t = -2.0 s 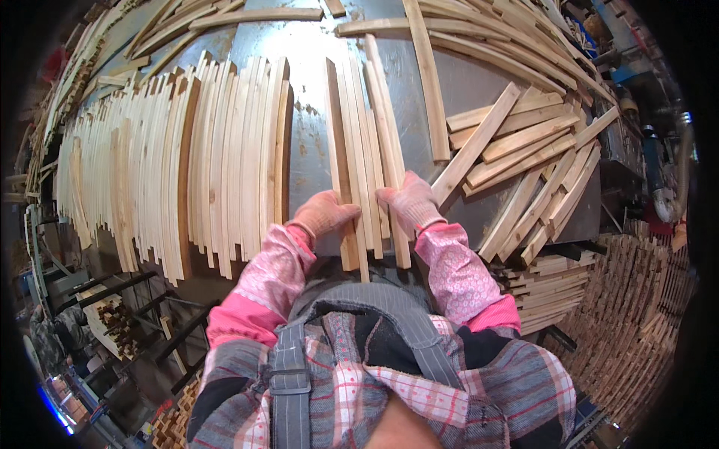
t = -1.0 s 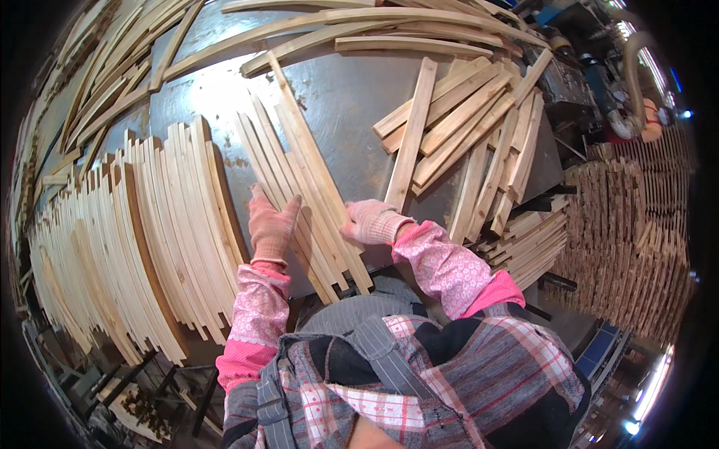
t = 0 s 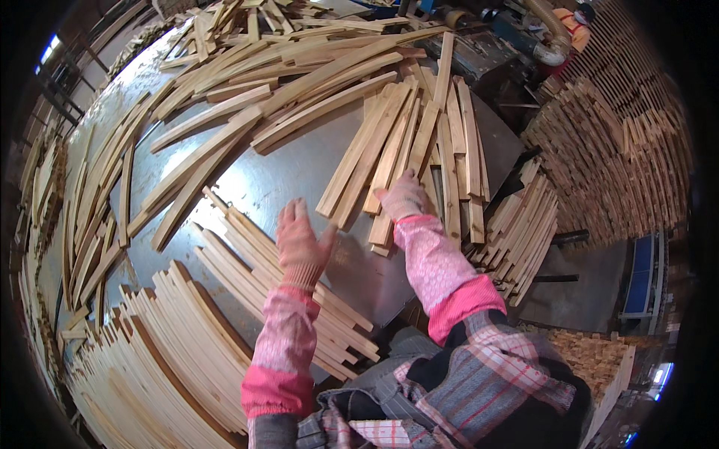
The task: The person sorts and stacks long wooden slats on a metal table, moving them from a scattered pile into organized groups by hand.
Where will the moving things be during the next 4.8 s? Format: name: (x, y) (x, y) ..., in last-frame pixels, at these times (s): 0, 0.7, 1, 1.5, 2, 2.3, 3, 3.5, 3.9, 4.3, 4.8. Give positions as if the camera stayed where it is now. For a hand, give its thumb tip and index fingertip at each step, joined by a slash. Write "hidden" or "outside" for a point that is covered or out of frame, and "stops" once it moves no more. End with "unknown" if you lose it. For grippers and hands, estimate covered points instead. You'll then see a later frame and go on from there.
bundle of long wooden slats: (281, 286) (281, 286) (281, 286) (281, 286) (281, 286) (281, 286) (294, 305) (286, 307) (281, 305) (307, 292) (292, 286)
small bunch of wooden slats: (376, 146) (384, 172) (382, 203) (317, 231) (311, 263) (309, 252) (306, 260) (307, 277) (305, 284) hidden hidden
curved wooden slat: hidden hidden hidden hidden hidden hidden hidden hidden hidden (336, 250) (356, 225)
left hand: (328, 228)/(295, 200) (377, 236)/(376, 226) (387, 271)/(389, 256) (386, 268)/(389, 263) (366, 340)/(375, 321) (328, 396)/(332, 379) (329, 385)/(319, 372) (332, 376)/(317, 366) (316, 368)/(293, 357) (306, 345)/(289, 336) (374, 304)/(373, 295)
right hand: (377, 191)/(413, 173) (386, 219)/(396, 219) (392, 249)/(395, 237) (376, 248)/(365, 232) (371, 266)/(361, 240) (359, 280)/(359, 247) (362, 302)/(365, 254) (361, 323)/(363, 276) (356, 319)/(347, 287) (384, 300)/(368, 283) (403, 269)/(387, 247)

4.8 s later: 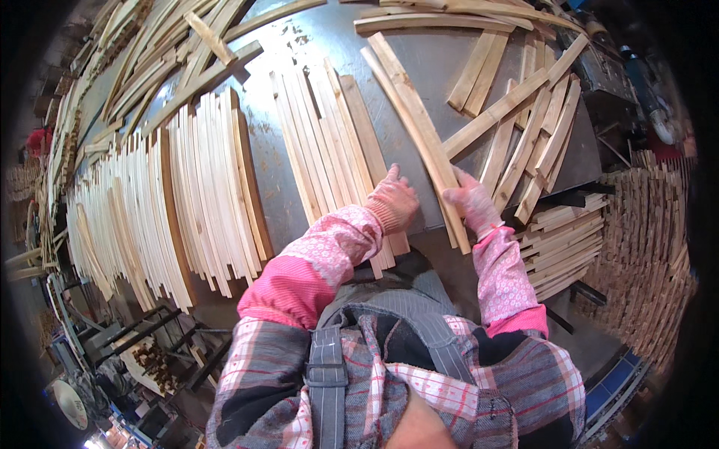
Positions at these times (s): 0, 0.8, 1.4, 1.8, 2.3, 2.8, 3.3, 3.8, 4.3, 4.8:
bundle of long wooden slats: (331, 157) (325, 169) (326, 182) (328, 184) (316, 190) (302, 176) stops
curved tan wooden slat: hidden hidden (364, 179) (394, 159) (397, 153) (245, 182) (123, 233) (149, 215) (135, 207) (128, 241)
curved wooden slat: (421, 135) (343, 31) stops
curved wooden slat: (413, 144) (286, 37) stops
left hand: (398, 214)/(401, 206) (396, 183)/(391, 156) (388, 192)/(377, 169) (370, 204)/(358, 172) (367, 206)/(365, 201) (230, 192)/(222, 188) (132, 248)/(130, 252) (156, 223)/(157, 214) (157, 294)/(148, 283) (153, 283)/(145, 283)
right hand: (443, 193)/(439, 167) (393, 227)/(390, 204) (400, 245)/(416, 233) (434, 243)/(451, 225) (451, 242)/(468, 222) (401, 173)/(399, 131) (394, 169)/(395, 153) (197, 262)/(190, 223) (182, 245)/(173, 213) (148, 261)/(150, 254)

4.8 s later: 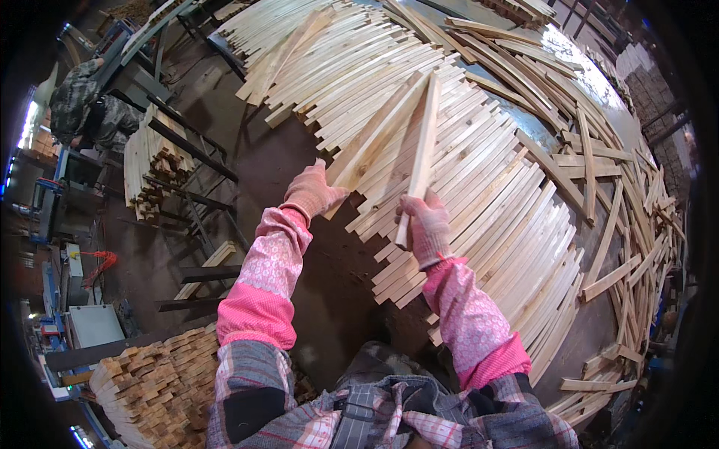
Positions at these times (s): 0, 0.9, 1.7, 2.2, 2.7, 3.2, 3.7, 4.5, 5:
bundle of long wooden slats: (537, 320) (528, 337) (518, 332) stops
curved tan wooden slat: (422, 157) (408, 136) (433, 162) stops
pair of flat wooden slats: (373, 140) (401, 152) (467, 186) stops
curved wooden slat: (612, 277) (612, 277) (612, 277) (612, 277) (613, 258) (605, 258) (571, 335) (530, 389) (537, 368)
curved wooden slat: (607, 236) (607, 236) (607, 236) (607, 236) (607, 236) (606, 257) (570, 343) (535, 319) (495, 251)
left hand: (341, 192)/(321, 170) (368, 195)/(356, 165) (457, 349)/(443, 347) (456, 354)/(447, 349) (462, 361)/(449, 355) (486, 353)/(485, 335) (554, 289)/(571, 275) (536, 295)/(542, 293) (433, 275)/(431, 257)
right hand: (404, 198)/(405, 191) (546, 349)/(555, 349) (515, 372)/(513, 368) (572, 307)/(576, 311) (592, 289)/(599, 286) (591, 293)/(590, 288) (563, 419)/(550, 395) outside/(484, 447) (493, 436)/(492, 427)

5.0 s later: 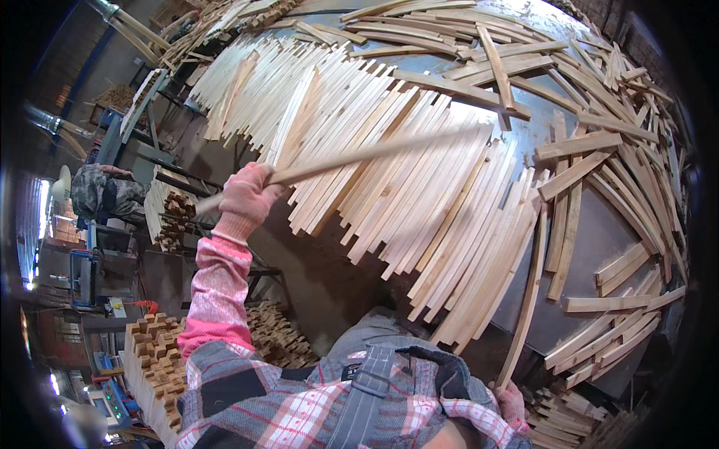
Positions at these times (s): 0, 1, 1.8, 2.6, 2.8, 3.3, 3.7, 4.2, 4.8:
curved wooden slat: (530, 292) (499, 303) (500, 281) (500, 281) (500, 281) (500, 281) (500, 281) (500, 281) (494, 282)
curved wooden slat: (343, 161) (303, 123) stops
pair of long wooden slats: hidden (568, 236) (568, 236) (580, 185) (576, 179) (570, 184) (582, 193) (594, 248) (594, 248)
curved wooden slat: hidden hidden (507, 132) (507, 132) (507, 132) (507, 132) (507, 132) (591, 184) (512, 289)
left hand: (283, 188)/(277, 177) (350, 231)/(349, 224) (416, 277)/(399, 281) (417, 289)/(399, 290) (416, 293)/(397, 292) (415, 297)/(397, 294) (415, 291)/(398, 289) (416, 289)/(399, 287) (416, 282)/(400, 282)
right hand: (498, 386)/(498, 376) (461, 355)/(475, 334) (523, 299)/(540, 289) (564, 221)/(577, 211) (567, 209)/(584, 183) (579, 225)/(592, 216) (572, 215)/(585, 217) (599, 224)/(589, 214) (486, 339)/(494, 320)

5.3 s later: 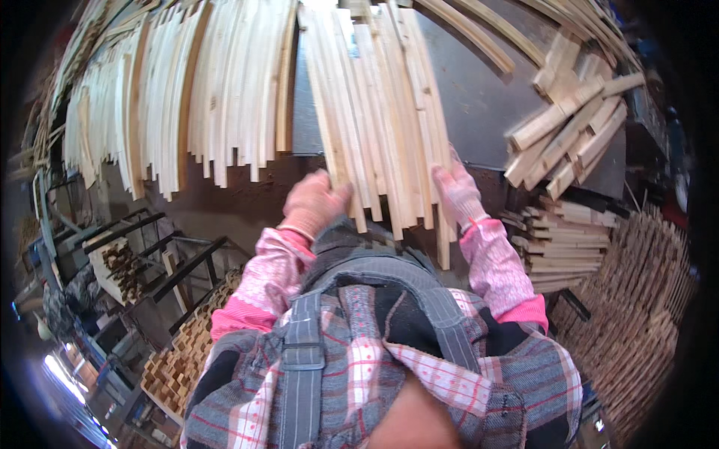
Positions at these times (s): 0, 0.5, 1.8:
bundle of long wooden slats: (376, 112) (372, 110) (211, 89)
left hand: (348, 183)/(331, 181) (331, 119)/(311, 111) (220, 228)/(168, 207)
right hand: (437, 169)/(448, 149) (426, 161)/(444, 138) (357, 113)/(347, 52)

